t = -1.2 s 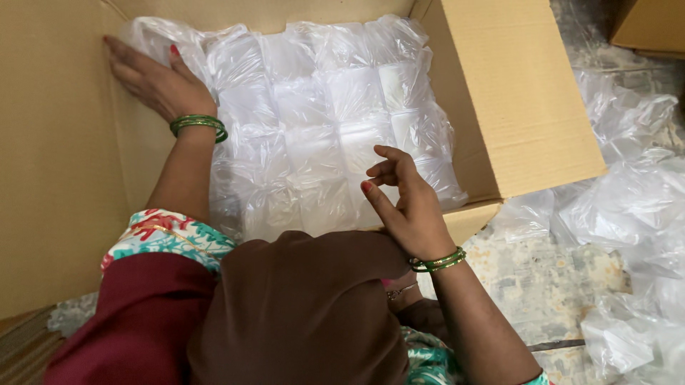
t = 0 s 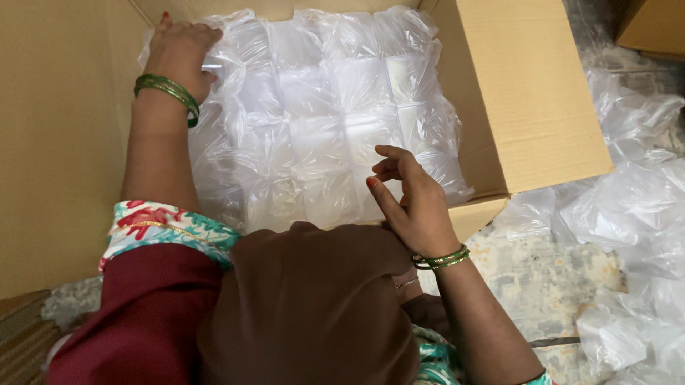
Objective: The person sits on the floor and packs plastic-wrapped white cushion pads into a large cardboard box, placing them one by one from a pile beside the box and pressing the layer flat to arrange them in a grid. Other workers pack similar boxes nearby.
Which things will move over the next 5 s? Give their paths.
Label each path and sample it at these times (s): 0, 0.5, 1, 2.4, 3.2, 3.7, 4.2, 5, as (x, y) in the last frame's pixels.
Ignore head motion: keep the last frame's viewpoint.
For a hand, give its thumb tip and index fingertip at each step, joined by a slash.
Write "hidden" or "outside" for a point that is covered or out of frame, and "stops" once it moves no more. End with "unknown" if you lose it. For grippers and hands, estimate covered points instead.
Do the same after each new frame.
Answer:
left hand: (212, 77)/(217, 36) (200, 82)/(197, 38) (211, 79)/(203, 31) (206, 88)/(169, 46) unknown
right hand: (371, 181)/(381, 149) (370, 186)/(378, 155) (368, 186)/(375, 158) (369, 212)/(378, 214) (353, 224)/(363, 222) (347, 222)/(361, 222) (350, 224)/(358, 218) (373, 235)/(379, 226)

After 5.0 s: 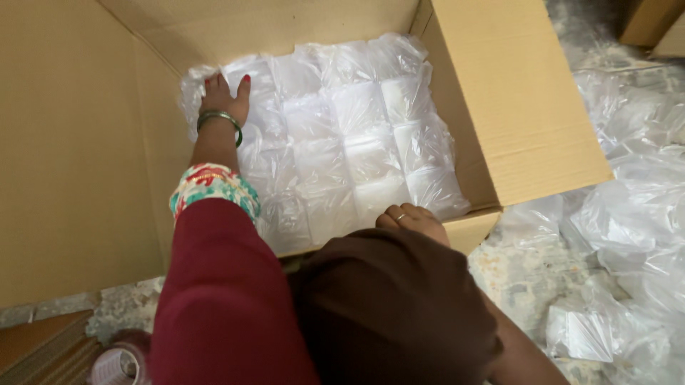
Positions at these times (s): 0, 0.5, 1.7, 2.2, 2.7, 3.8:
left hand: (251, 75)/(214, 67) (241, 85)/(194, 90) (254, 77)/(219, 84) (242, 92)/(198, 102) (244, 102)/(201, 105) (252, 50)/(228, 27)
right hand: (381, 242)/(385, 234) (385, 243)/(390, 235) (376, 235)/(389, 233) (373, 242)/(378, 236) (395, 254)/(395, 236) (486, 219)/(527, 179)

